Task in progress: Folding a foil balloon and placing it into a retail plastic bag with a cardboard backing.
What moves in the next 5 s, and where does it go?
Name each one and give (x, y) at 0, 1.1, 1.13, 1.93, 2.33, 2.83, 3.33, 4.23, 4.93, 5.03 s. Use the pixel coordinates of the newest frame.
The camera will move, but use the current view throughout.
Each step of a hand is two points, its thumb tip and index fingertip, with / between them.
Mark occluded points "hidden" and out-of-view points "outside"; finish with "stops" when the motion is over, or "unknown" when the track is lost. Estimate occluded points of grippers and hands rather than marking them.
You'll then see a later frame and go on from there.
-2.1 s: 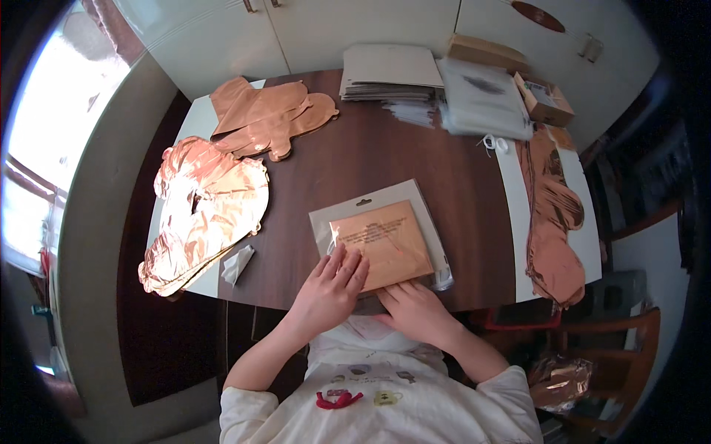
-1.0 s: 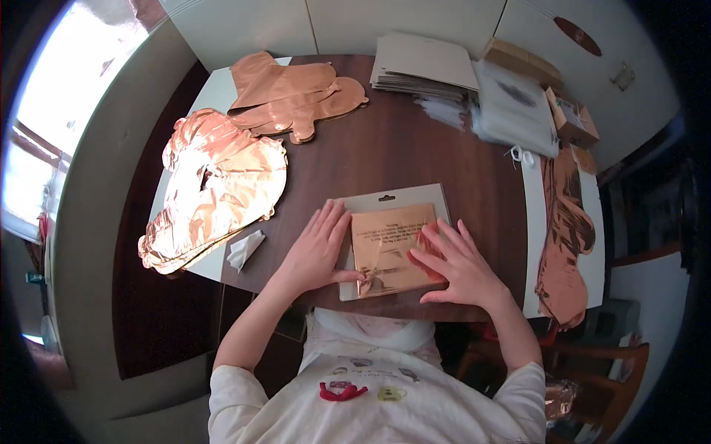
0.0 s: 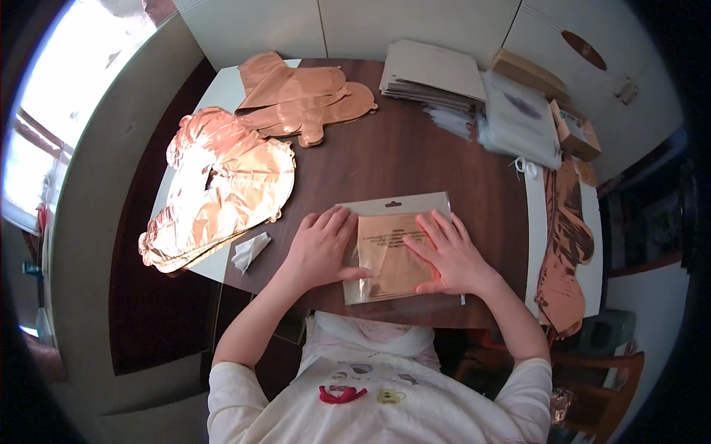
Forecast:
thin translucent plastic straw: hidden (456, 149) (458, 154) (458, 296) (449, 291) hidden hidden hidden hidden hidden
left hand: (369, 275)/(352, 212) (389, 288)/(388, 224) (388, 288)/(389, 225) (384, 294)/(390, 230) unknown
right hand: (412, 293)/(407, 238) (469, 158)/(470, 155) (470, 165)/(472, 162) (466, 306)/(471, 306) (451, 298)/(458, 300) (442, 294)/(440, 272) (444, 285)/(443, 277) (354, 325)/(349, 314) (349, 316)/(356, 316) (349, 316)/(356, 315)

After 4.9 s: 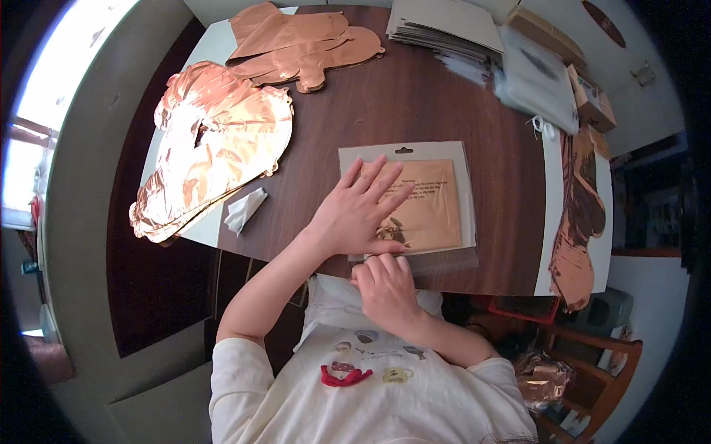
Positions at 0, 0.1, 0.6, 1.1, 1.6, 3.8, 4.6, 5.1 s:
clear retail bag with folded copper balloon and cardboard backing: (408, 201) (408, 201) (408, 200) (409, 206) (410, 212) (403, 223) (438, 241) (434, 235)
thin clear adhesive liner strip: (416, 260) (416, 260) (417, 259) (439, 274) hidden (511, 275) hidden hidden
right hand: (355, 279)/(362, 278) (355, 279)/(363, 278) (353, 282)/(359, 276) (483, 296)/(480, 292) (474, 304)/(489, 267) (450, 283)/(440, 267) (497, 244)/(501, 219) (471, 250)/(482, 218)

